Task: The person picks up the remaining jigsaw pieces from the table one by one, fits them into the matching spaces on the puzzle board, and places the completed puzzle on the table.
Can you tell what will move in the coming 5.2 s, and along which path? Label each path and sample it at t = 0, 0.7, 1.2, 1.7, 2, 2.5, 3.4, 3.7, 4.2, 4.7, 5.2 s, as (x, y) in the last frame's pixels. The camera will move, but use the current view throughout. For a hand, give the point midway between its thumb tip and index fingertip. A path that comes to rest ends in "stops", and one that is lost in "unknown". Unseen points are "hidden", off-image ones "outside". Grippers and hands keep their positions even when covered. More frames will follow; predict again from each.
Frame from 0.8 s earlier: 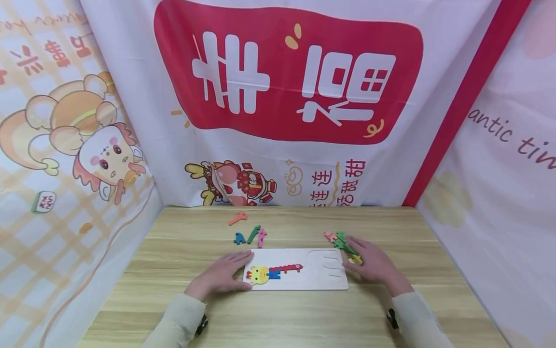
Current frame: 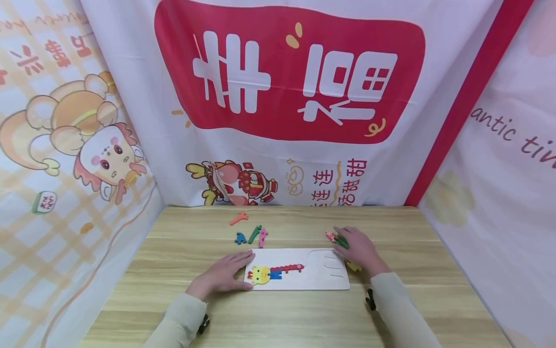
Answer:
light pink puzzle piece: (331, 236) (331, 236) (330, 235) (327, 232) (325, 229) (319, 232) (316, 240) (310, 252) (296, 270) (288, 274) (286, 275)
right hand: (329, 236) (324, 236) (325, 236) (322, 232) (319, 230) (315, 233) (312, 241) (305, 252) (292, 269) (283, 274) (283, 275)

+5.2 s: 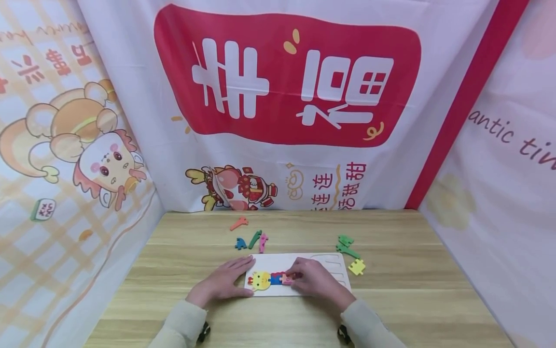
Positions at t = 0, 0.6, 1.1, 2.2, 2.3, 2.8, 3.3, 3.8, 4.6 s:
right hand: (283, 280) (283, 280) (283, 281) (284, 280) (285, 279) (306, 253) (342, 234) (342, 240) (344, 241)

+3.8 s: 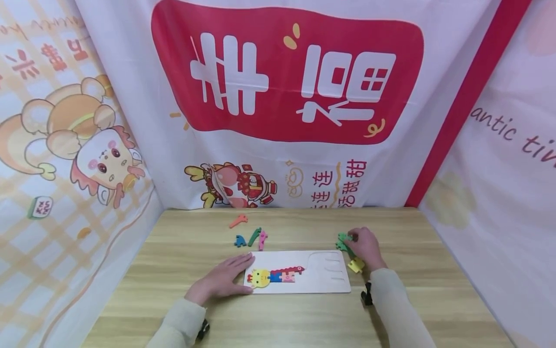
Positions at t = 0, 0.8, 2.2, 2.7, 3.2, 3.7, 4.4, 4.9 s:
squarish light green puzzle piece: (345, 238) (347, 238) (321, 240) (318, 243) (314, 244) (311, 245) (306, 259) (304, 266)
right hand: (342, 237) (344, 239) (318, 240) (315, 243) (311, 246) (308, 246) (303, 259) (302, 264)

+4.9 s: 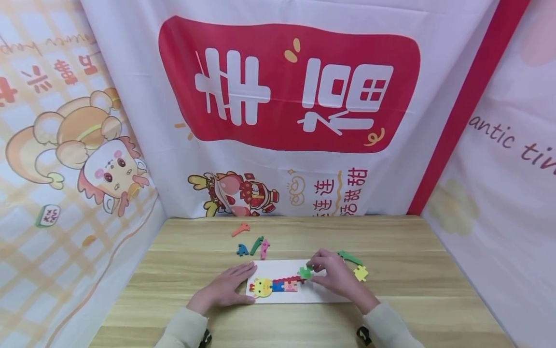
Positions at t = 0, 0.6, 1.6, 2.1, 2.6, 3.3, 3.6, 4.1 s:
squarish light green puzzle piece: (306, 274) (304, 280) (303, 285) stops
right hand: (304, 272) (301, 280) (300, 285) stops

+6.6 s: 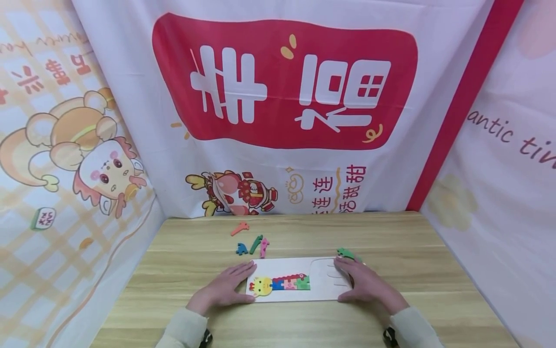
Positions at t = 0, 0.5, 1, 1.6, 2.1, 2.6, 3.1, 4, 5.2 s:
squarish yellow puzzle piece: (359, 270) (359, 270) (358, 272) (361, 275) (359, 271) (360, 261) (354, 259) (352, 254) (349, 257)
right hand: (331, 278) (333, 272) (353, 273) (352, 275) (351, 270) (359, 258) (353, 252) (348, 250) (346, 251)

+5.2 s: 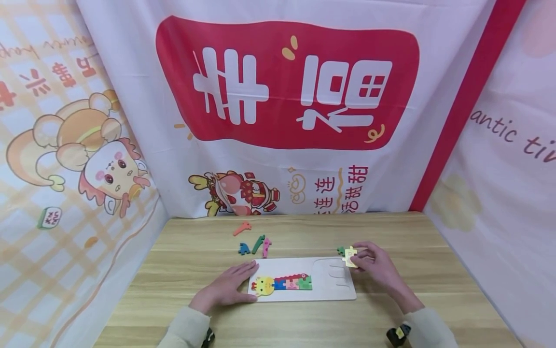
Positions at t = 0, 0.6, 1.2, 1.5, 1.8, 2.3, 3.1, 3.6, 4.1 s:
squarish yellow puzzle piece: (350, 257) (351, 255) (346, 257) (341, 261) (333, 270) (319, 278) stops
right hand: (348, 251) (346, 251) (341, 255) (336, 261) (328, 269) (315, 278) stops

